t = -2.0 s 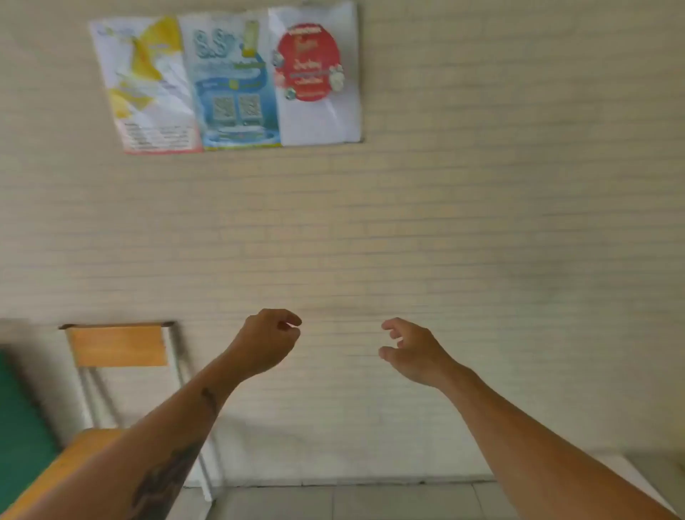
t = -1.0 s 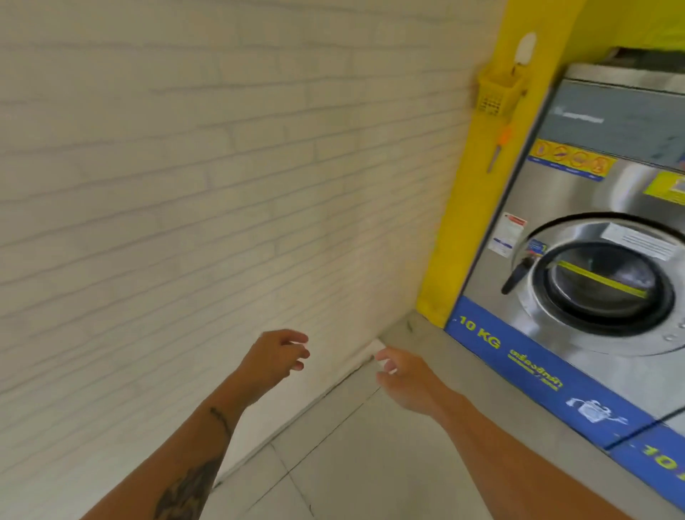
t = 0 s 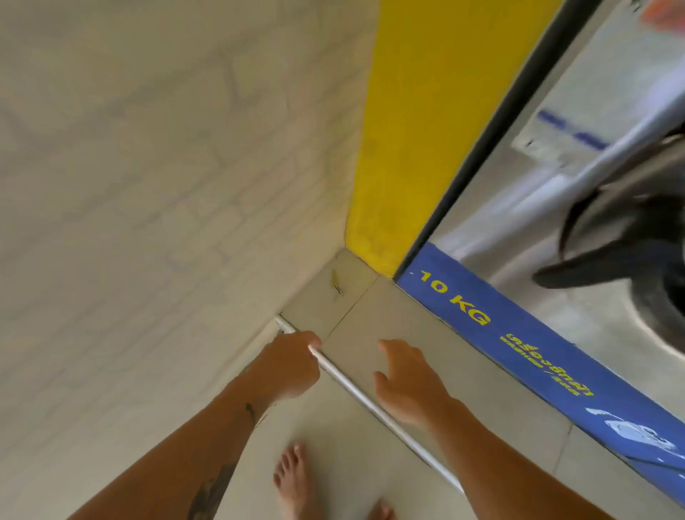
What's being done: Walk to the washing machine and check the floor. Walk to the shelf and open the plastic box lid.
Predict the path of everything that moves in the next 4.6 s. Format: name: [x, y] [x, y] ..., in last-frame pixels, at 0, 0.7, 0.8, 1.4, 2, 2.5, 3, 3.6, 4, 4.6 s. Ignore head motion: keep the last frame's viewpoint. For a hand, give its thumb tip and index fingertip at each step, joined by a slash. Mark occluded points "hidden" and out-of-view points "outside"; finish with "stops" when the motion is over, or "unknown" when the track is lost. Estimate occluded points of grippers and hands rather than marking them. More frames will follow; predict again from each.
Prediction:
left hand: [307, 353]/[325, 343] [345, 301]/[346, 280] [342, 302]/[341, 287] [309, 301]/[320, 304] [177, 382]/[209, 395] unknown
right hand: [377, 366]/[381, 336] [359, 322]/[370, 295] [359, 321]/[369, 294] [353, 324]/[362, 299] [319, 361]/[316, 280] unknown

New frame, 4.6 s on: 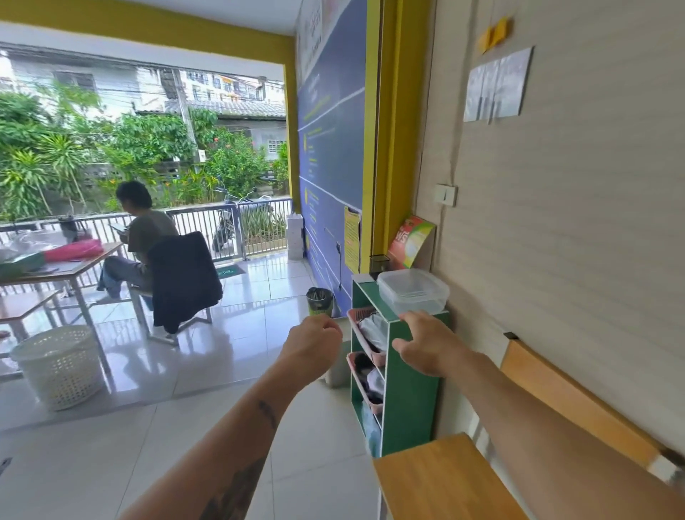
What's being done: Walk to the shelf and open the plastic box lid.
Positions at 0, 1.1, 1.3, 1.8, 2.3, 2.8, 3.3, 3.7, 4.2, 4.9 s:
clear plastic box lid: [413, 284] [413, 284] [413, 284] [413, 284] [413, 284] [413, 284] [410, 283] [408, 281] [404, 274] [402, 271]
left hand: [323, 336]/[343, 336] [358, 264]/[364, 264] [364, 270]/[371, 269] [373, 279]/[382, 280] [368, 276]/[376, 276] [375, 281]/[382, 280] [376, 284]/[382, 276] [375, 285]/[381, 276] [376, 283]/[382, 277] [374, 278]/[383, 276]
right hand: [396, 340]/[400, 315] [379, 266]/[386, 260] [379, 269]/[388, 263] [379, 274]/[388, 269] [378, 275]/[389, 268] [378, 284]/[395, 270] [378, 282]/[395, 276] [377, 281]/[394, 276] [379, 272]/[392, 270] [382, 275]/[389, 272]

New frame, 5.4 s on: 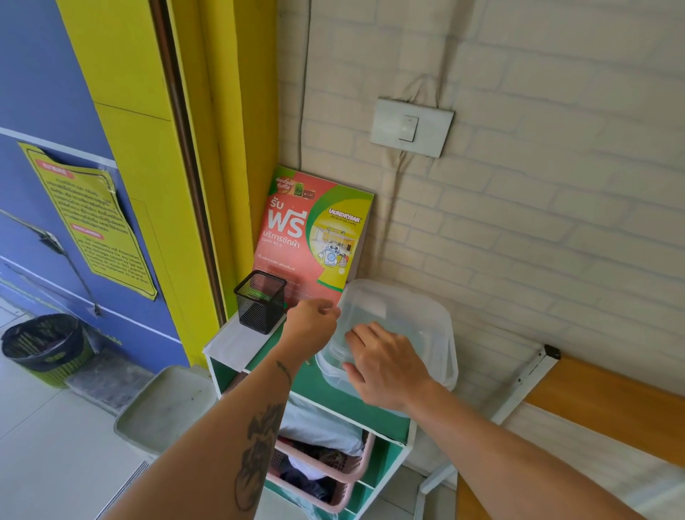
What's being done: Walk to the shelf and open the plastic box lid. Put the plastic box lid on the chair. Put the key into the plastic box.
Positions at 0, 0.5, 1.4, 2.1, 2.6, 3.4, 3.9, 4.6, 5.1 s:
small bunch of metal keys: [288, 349] [288, 349] [288, 349] [288, 349] [288, 349] [288, 349] [288, 349] [288, 349] [303, 360]
clear plastic box lid: [392, 332] [389, 334] [452, 359] outside outside outside stops
left hand: [336, 310]/[341, 311] [349, 317]/[339, 306] [418, 351]/[401, 319] outside/[529, 513] outside outside [515, 472]/[534, 457] [279, 354]/[293, 336] [293, 358]/[301, 352]
right hand: [349, 369]/[357, 351] [387, 344]/[392, 319] [513, 384]/[532, 354] outside outside outside [571, 462]/[561, 420] [433, 370]/[434, 370] [438, 374]/[451, 343]

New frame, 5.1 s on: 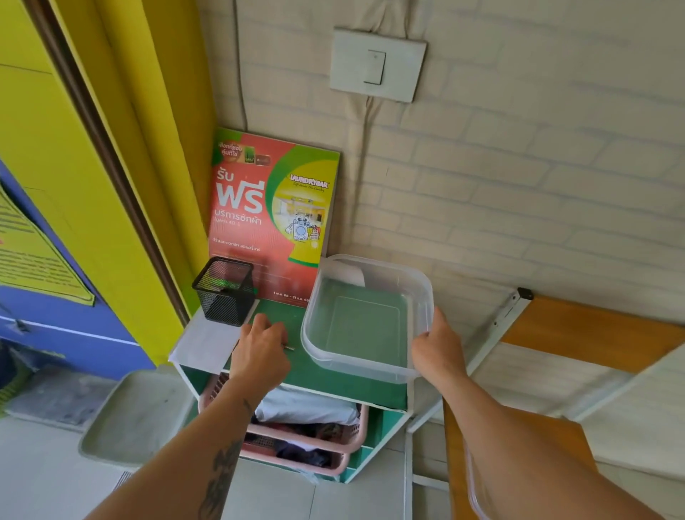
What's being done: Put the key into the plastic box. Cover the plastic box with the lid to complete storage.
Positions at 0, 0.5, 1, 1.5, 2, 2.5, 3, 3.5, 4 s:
small bunch of metal keys: [287, 346] [272, 306] [311, 322] [349, 337] stops
clear plastic box lid: [477, 488] [477, 488] [477, 488] [477, 488] [477, 488] [477, 488] [490, 477] [479, 476] [497, 441]
left hand: [276, 347]/[283, 339] [270, 312]/[280, 308] [338, 295]/[357, 288] [340, 307]/[357, 292] [397, 308]/[418, 301] [528, 423]/[547, 413] [511, 471]/[495, 445] [500, 487]/[488, 460] [521, 446]/[519, 419]
right hand: [430, 337]/[438, 303] [424, 336]/[435, 304] [421, 340]/[425, 308] [420, 338]/[422, 310] [473, 338]/[475, 317] [602, 454]/[593, 435] [582, 501]/[570, 482] [555, 504]/[549, 483] [594, 464]/[590, 435]

